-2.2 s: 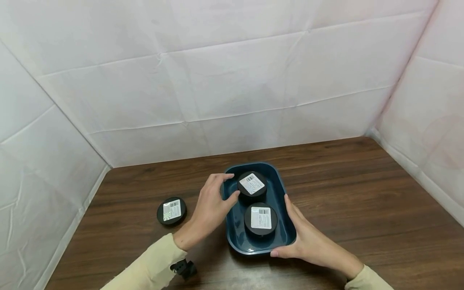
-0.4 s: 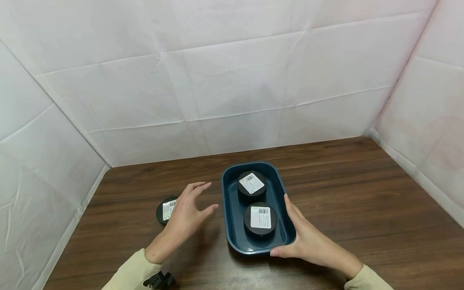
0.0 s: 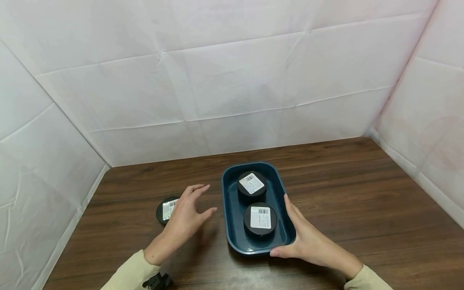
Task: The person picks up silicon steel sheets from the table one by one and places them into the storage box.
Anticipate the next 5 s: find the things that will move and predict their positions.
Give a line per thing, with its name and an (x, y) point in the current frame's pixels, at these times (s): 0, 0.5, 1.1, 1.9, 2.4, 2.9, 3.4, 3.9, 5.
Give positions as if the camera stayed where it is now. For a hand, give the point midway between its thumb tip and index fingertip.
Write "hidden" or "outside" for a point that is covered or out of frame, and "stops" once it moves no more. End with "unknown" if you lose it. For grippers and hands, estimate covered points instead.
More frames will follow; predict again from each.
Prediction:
left hand: (215, 195) (212, 198) (208, 201) (203, 203) (199, 203) (195, 204) (193, 205) (193, 208) (186, 209)

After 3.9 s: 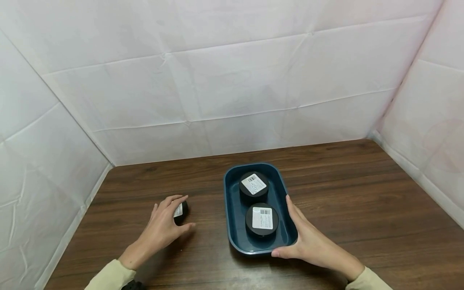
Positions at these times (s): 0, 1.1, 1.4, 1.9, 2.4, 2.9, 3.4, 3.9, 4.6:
left hand: (195, 207) (188, 208) (186, 208) (183, 208) (181, 208) stops

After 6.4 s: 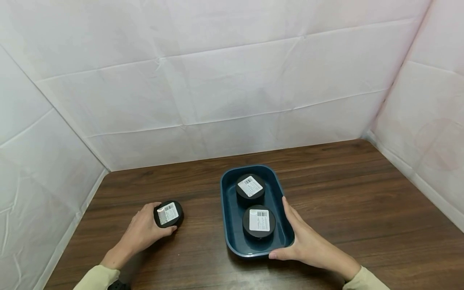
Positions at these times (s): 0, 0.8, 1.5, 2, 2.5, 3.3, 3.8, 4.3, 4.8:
black round disc with white label: (167, 213) (168, 212) (169, 212) (169, 214) (171, 215) (172, 217) (174, 218) (177, 218) (178, 219)
left hand: (172, 212) (173, 210) (173, 212) (173, 213) (175, 215) (176, 216) (178, 217) stops

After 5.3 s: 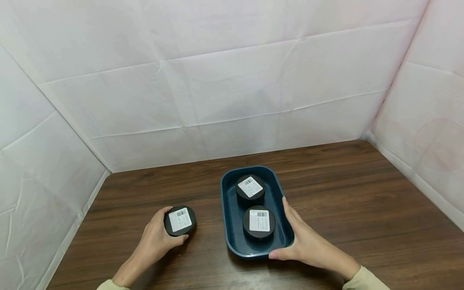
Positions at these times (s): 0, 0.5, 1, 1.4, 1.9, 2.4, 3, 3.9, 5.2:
black round disc with white label: (180, 221) (182, 222) (183, 221) (183, 218) (184, 219) (187, 219) (191, 220) (197, 221) (205, 223)
left hand: (183, 219) (185, 219) (187, 218) (187, 216) (188, 216) (191, 217) (195, 217) (201, 217) (211, 220)

